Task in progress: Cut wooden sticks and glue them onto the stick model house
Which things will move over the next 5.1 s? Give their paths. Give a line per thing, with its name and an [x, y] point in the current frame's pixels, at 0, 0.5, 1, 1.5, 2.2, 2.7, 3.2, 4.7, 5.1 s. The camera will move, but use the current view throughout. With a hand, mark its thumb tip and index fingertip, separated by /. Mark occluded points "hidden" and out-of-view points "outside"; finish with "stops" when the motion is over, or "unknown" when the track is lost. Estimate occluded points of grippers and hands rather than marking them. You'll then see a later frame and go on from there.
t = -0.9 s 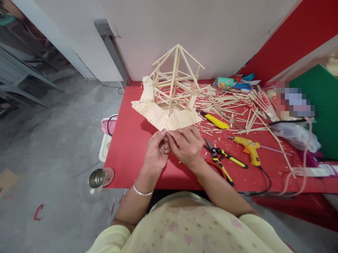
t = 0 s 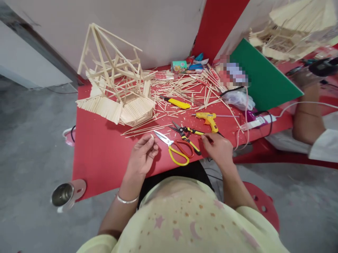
short wooden stick piece: [152, 136] [158, 138] [155, 138] [154, 141] hidden hidden hidden [160, 142] hidden
left hand: [155, 139]/[153, 137] [161, 142]/[159, 138] [158, 142]/[155, 138] [154, 138]/[152, 142] [156, 144]/[153, 143] [158, 141]/[155, 143] [159, 141]/[157, 143] [159, 140]/[160, 145] [161, 143]/[159, 146]
right hand: [204, 137]/[204, 136] [176, 153]/[175, 146] [182, 153]/[179, 140] [172, 154]/[177, 140] [166, 156]/[168, 142] [166, 158]/[168, 145] [169, 155]/[170, 143] [172, 153]/[172, 147] [173, 155]/[172, 143]

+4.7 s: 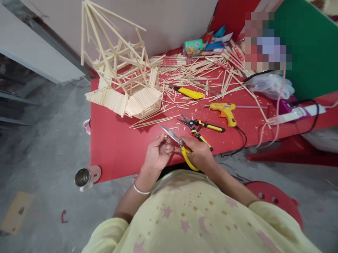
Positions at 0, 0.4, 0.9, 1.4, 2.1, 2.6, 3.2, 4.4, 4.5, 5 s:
scissors with yellow and red handles: [182, 145] [181, 145] [181, 146] [182, 146] [181, 146] [181, 147] [176, 138] stops
yellow hot glue gun: [225, 111] [225, 111] [225, 111] [225, 111] [225, 111] [225, 111] [225, 111] [139, 92] [138, 92] [138, 94]
short wooden stick piece: [165, 136] hidden hidden hidden hidden hidden hidden [122, 121] stops
left hand: [165, 135]/[165, 139] [166, 137]/[164, 141] [167, 137]/[165, 141] [167, 138]/[165, 143] [168, 138]/[164, 144] [168, 134]/[164, 142] [168, 134]/[161, 137] [123, 123]/[126, 125] [122, 121]/[126, 124] [123, 121]/[126, 123]
right hand: [179, 149]/[179, 142] [179, 150]/[179, 138] [180, 151]/[179, 138] [180, 149]/[181, 140] [180, 151]/[179, 139] [180, 149]/[179, 143] [208, 125]/[210, 119] [146, 105]/[154, 89] [145, 105]/[153, 90] [148, 107]/[152, 93]

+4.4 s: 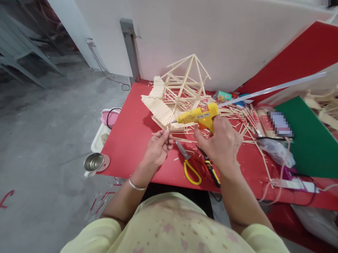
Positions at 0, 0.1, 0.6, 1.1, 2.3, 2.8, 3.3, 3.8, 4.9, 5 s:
yellow hot glue gun: [202, 117] [200, 116] [198, 118] [199, 118] [198, 116] [198, 116] [198, 116] [199, 119] [211, 119] [226, 130]
right hand: [198, 126]/[209, 118] [197, 126]/[207, 118] [197, 129]/[204, 120] [199, 129]/[205, 120] [199, 127]/[206, 117] [199, 127]/[205, 116] [199, 127]/[206, 117] [201, 130]/[206, 120] [201, 132]/[216, 127] [213, 142]/[227, 140]

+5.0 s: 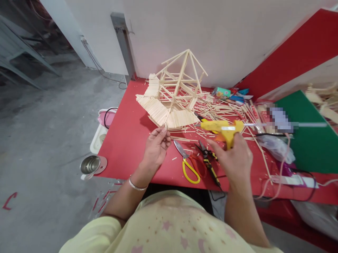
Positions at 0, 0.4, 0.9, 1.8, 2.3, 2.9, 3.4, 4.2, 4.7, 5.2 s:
yellow hot glue gun: [224, 129] [235, 151] stops
left hand: [168, 129]/[165, 131] [168, 130]/[164, 133] [167, 133]/[165, 134] [164, 135]/[167, 133] [164, 136]/[168, 132] [159, 135]/[162, 135] [159, 134]/[163, 133] [162, 139]/[165, 128] stops
right hand: [211, 141]/[226, 138] [234, 154]/[239, 151] [171, 137]/[164, 132] [171, 137]/[165, 131] [171, 135]/[168, 130] [168, 130]/[169, 126] [168, 128]/[170, 123] [167, 129]/[170, 128] stops

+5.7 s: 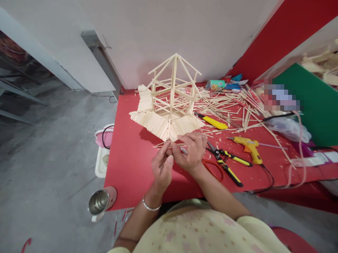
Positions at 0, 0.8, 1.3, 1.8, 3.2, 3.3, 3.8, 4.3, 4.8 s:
left hand: [170, 157]/[168, 142] [169, 157]/[168, 142] [169, 157]/[168, 142] [169, 157]/[168, 142] [169, 157]/[169, 142] [169, 157]/[169, 142] [164, 156]/[167, 146] [177, 148]/[176, 149] [178, 148]/[177, 143]
right hand: [173, 142]/[177, 137] [178, 144]/[178, 141] [176, 143]/[176, 139] [176, 144]/[171, 137] [177, 144]/[175, 139] [177, 144]/[175, 139] [183, 147]/[183, 152] [198, 152]/[194, 146] [193, 151]/[187, 148]

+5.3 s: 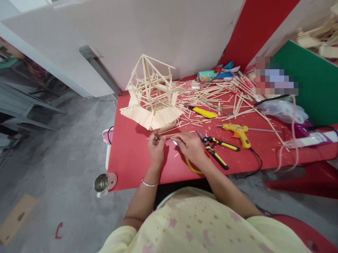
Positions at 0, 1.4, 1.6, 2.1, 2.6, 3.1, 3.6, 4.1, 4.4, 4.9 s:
yellow hot glue gun: [238, 131] [241, 131] [238, 137] [197, 125] [173, 141] [178, 149] [240, 143] [233, 132] [235, 134] [235, 138]
right hand: [175, 139]/[174, 140] [237, 141]/[243, 138] [229, 147]/[232, 144] [192, 136]/[196, 132] [171, 149]/[174, 145] [175, 158]/[178, 152] [237, 149]/[242, 157] [234, 136]/[235, 137] [241, 136]/[245, 132] [176, 159]/[176, 160]

